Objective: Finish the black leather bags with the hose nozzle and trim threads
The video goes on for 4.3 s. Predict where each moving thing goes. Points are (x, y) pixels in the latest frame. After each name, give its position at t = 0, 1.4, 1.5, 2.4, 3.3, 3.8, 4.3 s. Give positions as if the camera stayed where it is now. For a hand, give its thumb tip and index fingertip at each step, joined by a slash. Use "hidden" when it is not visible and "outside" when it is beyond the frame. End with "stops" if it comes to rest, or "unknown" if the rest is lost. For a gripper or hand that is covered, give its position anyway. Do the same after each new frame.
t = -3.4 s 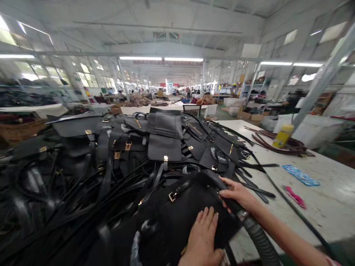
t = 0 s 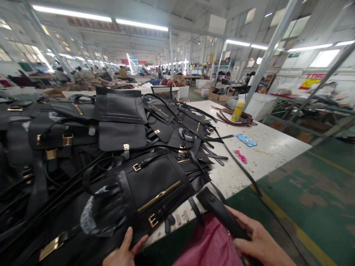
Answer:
black hose nozzle: (217, 210) (152, 251) (141, 258) (135, 218) (209, 193) (207, 206) (205, 220)
black leather bag with gold zipper: hidden (146, 199) (147, 198) (139, 199) (159, 190) (169, 186) (162, 193)

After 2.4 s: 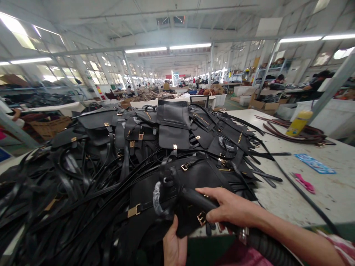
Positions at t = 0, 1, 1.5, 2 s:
black hose nozzle: (194, 199) (261, 204) (259, 216) (256, 229)
black leather bag with gold zipper: (186, 188) (203, 187) (213, 186) (205, 190)
right hand: (212, 221)/(195, 193) (278, 236)/(268, 204) unknown

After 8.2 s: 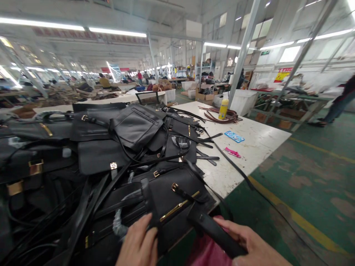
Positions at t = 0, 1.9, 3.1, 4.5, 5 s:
black hose nozzle: (210, 228) (217, 198) (203, 189) (229, 175) (220, 188)
black leather bag with gold zipper: hidden (175, 224) (172, 222) (167, 212) (113, 150)
right hand: outside/(211, 223) (228, 219)/(217, 190) (214, 208)/(207, 185) (245, 205)/(240, 175) unknown

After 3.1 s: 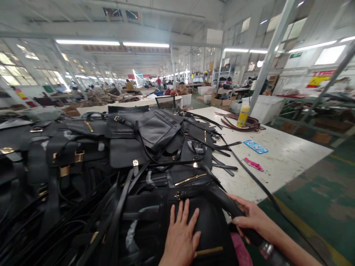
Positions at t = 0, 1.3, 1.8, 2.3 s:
black hose nozzle: (220, 197) (251, 187) (240, 199) (229, 212)
black leather bag with gold zipper: (186, 225) (184, 214) (145, 148) (143, 210)
left hand: (194, 233)/(199, 210) (180, 249)/(187, 251) (133, 176)/(120, 172) (154, 232)/(151, 223)
right hand: (233, 220)/(224, 194) (271, 224)/(264, 189) unknown

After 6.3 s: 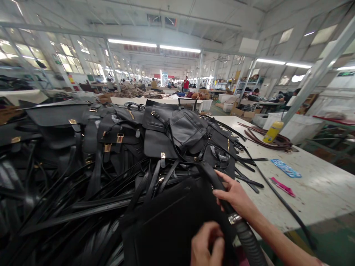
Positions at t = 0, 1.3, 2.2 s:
black hose nozzle: (214, 181) (219, 200) (230, 194)
black leather bag with gold zipper: (177, 225) (187, 229) (195, 208)
left hand: (213, 228)/(209, 221) (189, 189)/(194, 185) (203, 160)/(206, 158)
right hand: (215, 193)/(214, 172) (227, 221)/(219, 192) (241, 228)/(235, 196)

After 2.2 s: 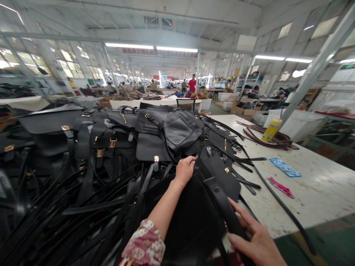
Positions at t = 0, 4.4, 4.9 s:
black hose nozzle: (220, 199) (246, 236) (253, 233)
black leather bag with gold zipper: (186, 214) (182, 195) (198, 196)
left hand: (195, 163)/(198, 160) (161, 189)/(159, 183) unknown
right hand: (229, 236)/(226, 200) outside/(253, 238) unknown

